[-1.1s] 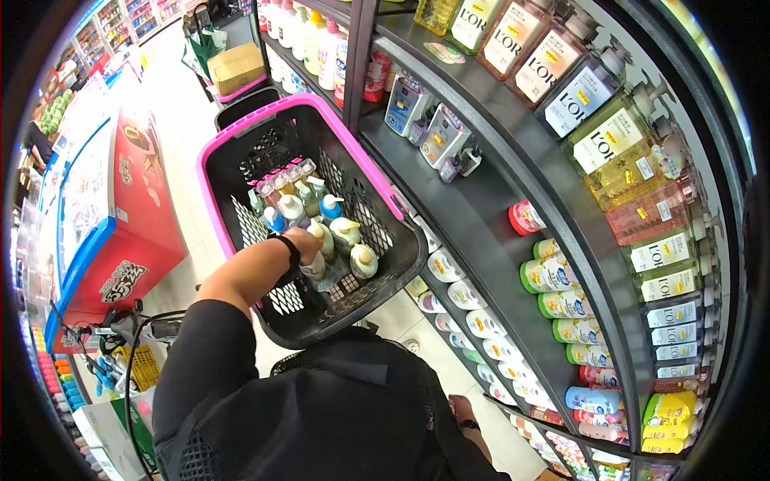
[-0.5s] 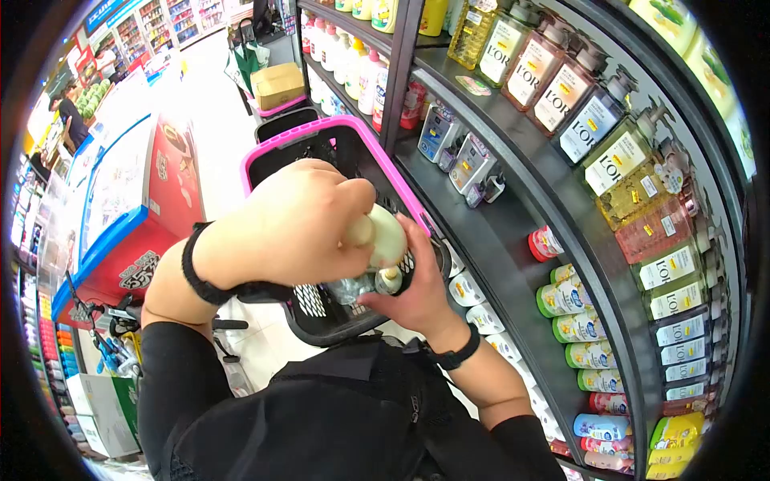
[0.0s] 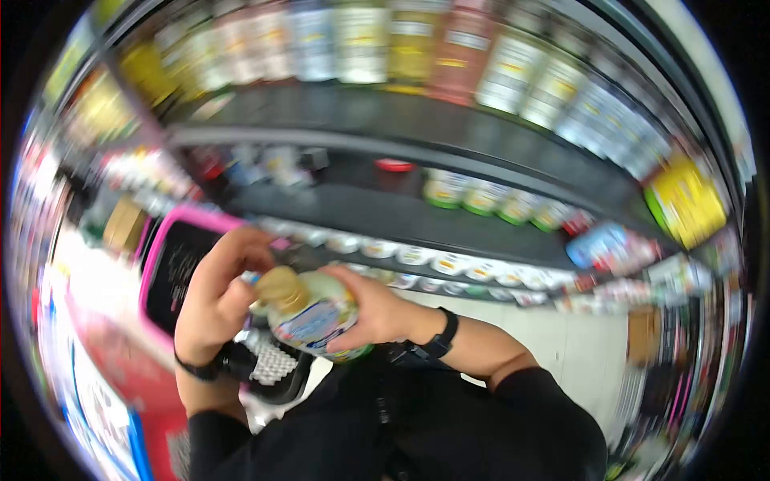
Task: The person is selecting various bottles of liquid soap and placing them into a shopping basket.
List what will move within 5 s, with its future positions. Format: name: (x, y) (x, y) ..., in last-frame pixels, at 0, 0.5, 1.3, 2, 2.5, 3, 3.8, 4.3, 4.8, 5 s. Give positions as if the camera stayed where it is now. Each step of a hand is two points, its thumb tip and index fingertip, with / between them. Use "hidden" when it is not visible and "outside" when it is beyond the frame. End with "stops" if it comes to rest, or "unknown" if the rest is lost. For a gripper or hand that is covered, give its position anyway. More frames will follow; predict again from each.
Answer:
pale green soap bottle with gold pump: (315, 315) (549, 289) (591, 240) (571, 239) stops
left hand: (250, 282)/(269, 239) (518, 316)/(524, 284) (567, 263)/(567, 232) (554, 259)/(548, 232) (551, 261)/(544, 235) (545, 259)/(539, 238) (398, 343)/(384, 339) (268, 298)/(261, 287) (302, 299)/(302, 288) (304, 305)/(300, 294)
right hand: (332, 348)/(318, 270) (531, 295)/(540, 268) (579, 254)/(589, 232) (558, 258)/(566, 241) (556, 256)/(563, 239) (561, 269)/(569, 252) (497, 329)/(500, 332) (438, 313)/(440, 309) (482, 362)/(486, 367) (473, 368)/(475, 374)

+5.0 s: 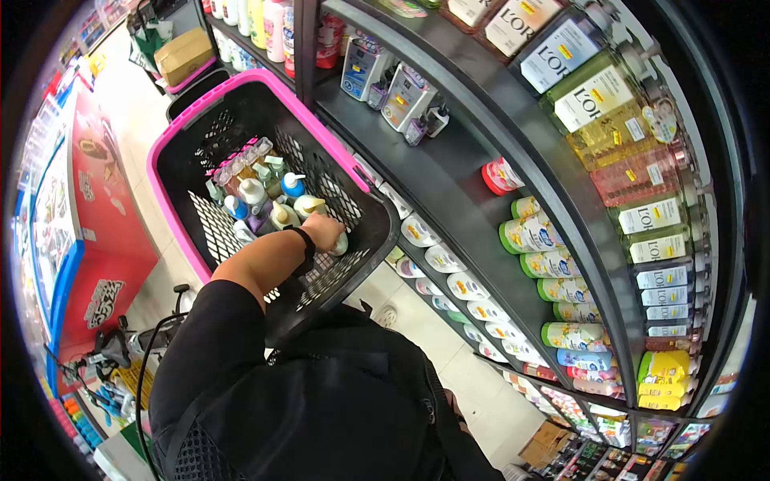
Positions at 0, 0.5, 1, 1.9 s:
pale green soap bottle with gold pump: (336, 242) (320, 238) (361, 287) (537, 326)
left hand: (334, 248)/(335, 234) (313, 242)/(298, 227) (346, 317)/(311, 300) (507, 342)/(524, 320)
right hand: (434, 390)/(432, 395) (451, 312)/(453, 307) (327, 324)/(372, 219) (537, 335)/(559, 320)

